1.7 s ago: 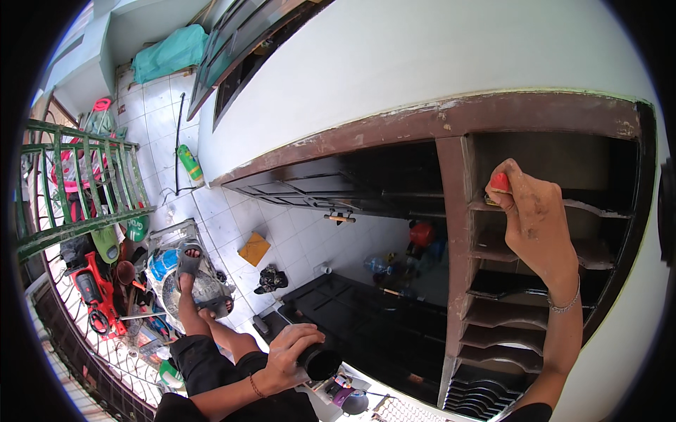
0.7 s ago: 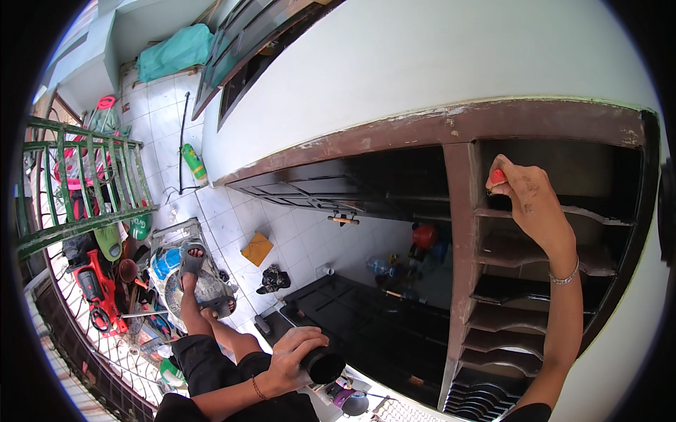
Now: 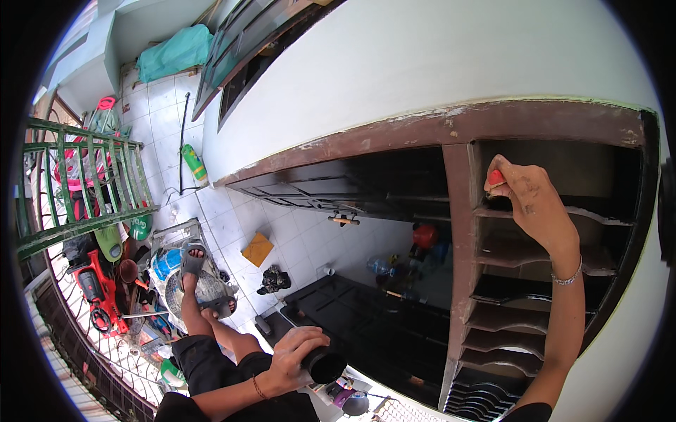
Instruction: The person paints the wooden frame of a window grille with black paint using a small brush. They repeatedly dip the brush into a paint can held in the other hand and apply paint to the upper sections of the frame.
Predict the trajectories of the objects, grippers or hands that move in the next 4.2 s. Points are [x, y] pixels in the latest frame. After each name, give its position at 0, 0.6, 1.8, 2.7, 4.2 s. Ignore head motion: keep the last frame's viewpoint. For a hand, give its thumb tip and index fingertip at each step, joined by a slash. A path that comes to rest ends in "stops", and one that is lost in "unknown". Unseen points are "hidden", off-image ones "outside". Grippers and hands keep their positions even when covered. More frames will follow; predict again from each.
small red-tipped paintbrush: [493, 183] [504, 182] [502, 175] [505, 168] [478, 316]
small can of black paint: [324, 365] hidden [324, 366] [326, 367] [307, 351]
right hand: [507, 184]/[488, 146] [513, 186]/[501, 152] [510, 175]/[500, 137] [511, 172]/[505, 135] [478, 324]/[488, 317]

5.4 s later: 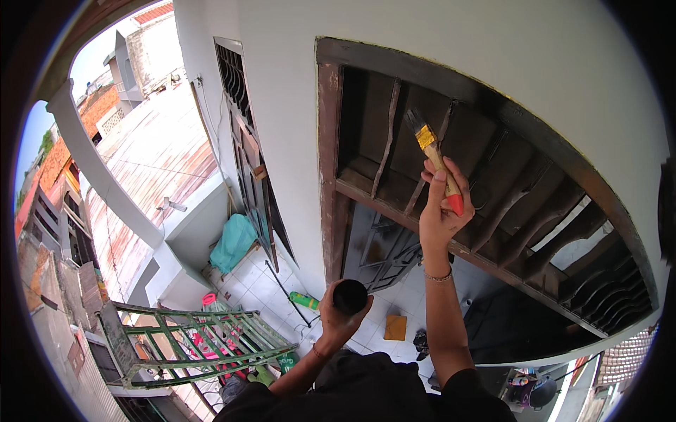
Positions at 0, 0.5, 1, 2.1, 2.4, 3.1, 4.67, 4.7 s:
small red-tipped paintbrush: [434, 158] [381, 141] [398, 134] [402, 144] [404, 146] [412, 131] [420, 138] [416, 134]
small can of black paint: [349, 298] [331, 303] [331, 310] [338, 320] [339, 320] [336, 322] [326, 326] [326, 324]
left hand: [367, 297]/[350, 285] [347, 301]/[332, 290] [349, 308]/[335, 297] [359, 321]/[340, 306] [359, 324]/[340, 308] [357, 323]/[339, 308] [349, 327]/[332, 313] [349, 326]/[331, 312]
right hand: [436, 170]/[444, 157] [378, 157]/[384, 136] [390, 154]/[396, 132] [405, 151]/[409, 134] [406, 153]/[409, 139] [404, 144]/[408, 126] [412, 143]/[417, 132] [410, 141]/[415, 130]

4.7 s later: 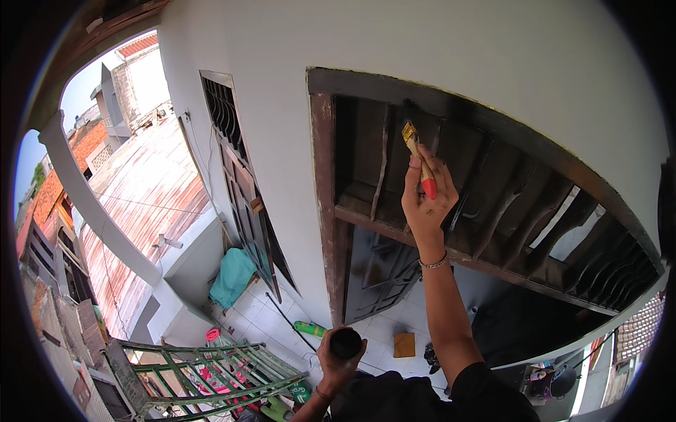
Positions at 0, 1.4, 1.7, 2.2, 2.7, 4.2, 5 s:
small red-tipped paintbrush: [416, 151] [377, 148] [419, 144] [390, 148] [397, 146] [402, 165] [408, 163]
small can of black paint: [344, 344] [358, 342] [354, 345] [356, 345] [353, 346] [355, 350] [356, 351]
right hand: [412, 158]/[415, 147] [379, 154]/[378, 140] [415, 144]/[417, 133] [386, 158]/[389, 145] [388, 157]/[390, 141] [404, 170]/[408, 160] [400, 167]/[402, 157]

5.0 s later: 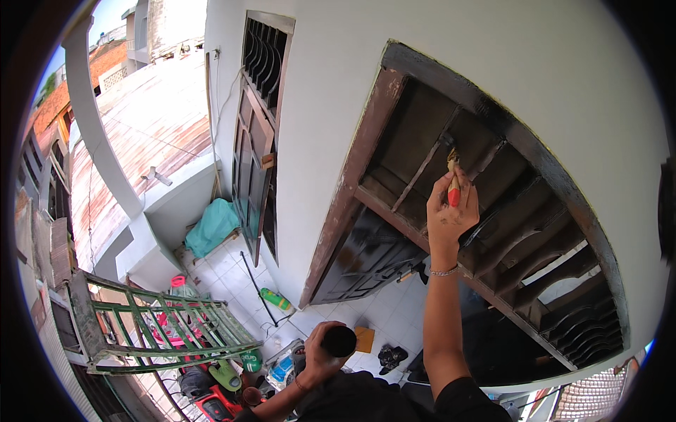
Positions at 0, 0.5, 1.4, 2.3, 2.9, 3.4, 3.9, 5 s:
small red-tipped paintbrush: [453, 170] [443, 169] [449, 182] [446, 183] [439, 174] [442, 179] [421, 187] [452, 190]
right hand: [443, 170]/[450, 161] [434, 168]/[440, 161] [438, 185]/[451, 176] [436, 188]/[444, 180] [433, 182]/[439, 173] [434, 188]/[442, 180] [423, 195]/[430, 183] [447, 197]/[456, 184]

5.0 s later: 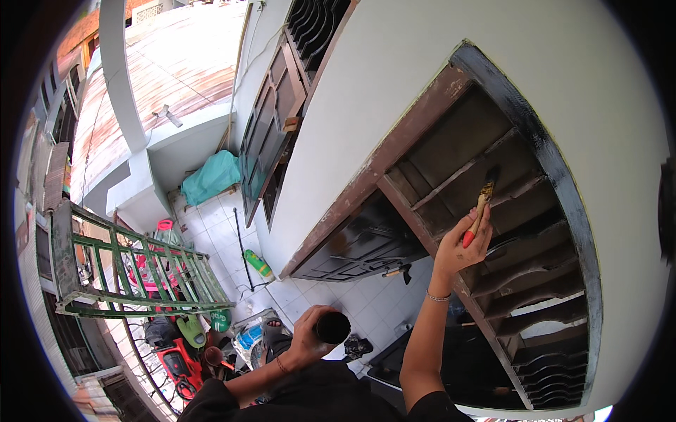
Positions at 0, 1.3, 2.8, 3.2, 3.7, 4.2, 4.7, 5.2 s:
small red-tipped paintbrush: [481, 206] [477, 208] [467, 195] [479, 198] [453, 195] [465, 193] [455, 190] [465, 199]
right hand: [474, 211]/[486, 201] [469, 215]/[482, 205] [469, 209]/[478, 195] [473, 211]/[485, 199] [447, 203]/[461, 190] [457, 201]/[470, 190] [453, 199]/[465, 187] [458, 208]/[470, 197]

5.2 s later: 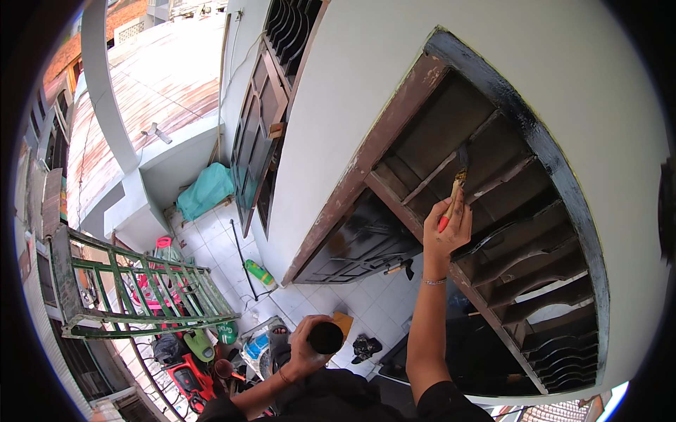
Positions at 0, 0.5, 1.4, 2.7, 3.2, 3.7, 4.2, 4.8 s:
small red-tipped paintbrush: [455, 190] [425, 179] [443, 191] [466, 192] [448, 181] [451, 196] [451, 182] [457, 199]
small can of black paint: [324, 338] [321, 335] [321, 334] [336, 342] [352, 345] [353, 345] [351, 347] [323, 337]
left hand: [342, 338]/[330, 322] [341, 336]/[328, 319] [341, 336]/[328, 319] [348, 345]/[336, 323] [361, 350]/[352, 326] [361, 350]/[353, 326] [362, 350]/[352, 328] [345, 338]/[330, 319]
right hand: [450, 200]/[460, 187] [423, 187]/[433, 173] [436, 193]/[447, 179] [468, 207]/[459, 188] [449, 193]/[448, 186] [453, 202]/[448, 195] [450, 193]/[445, 182] [449, 202]/[458, 196]

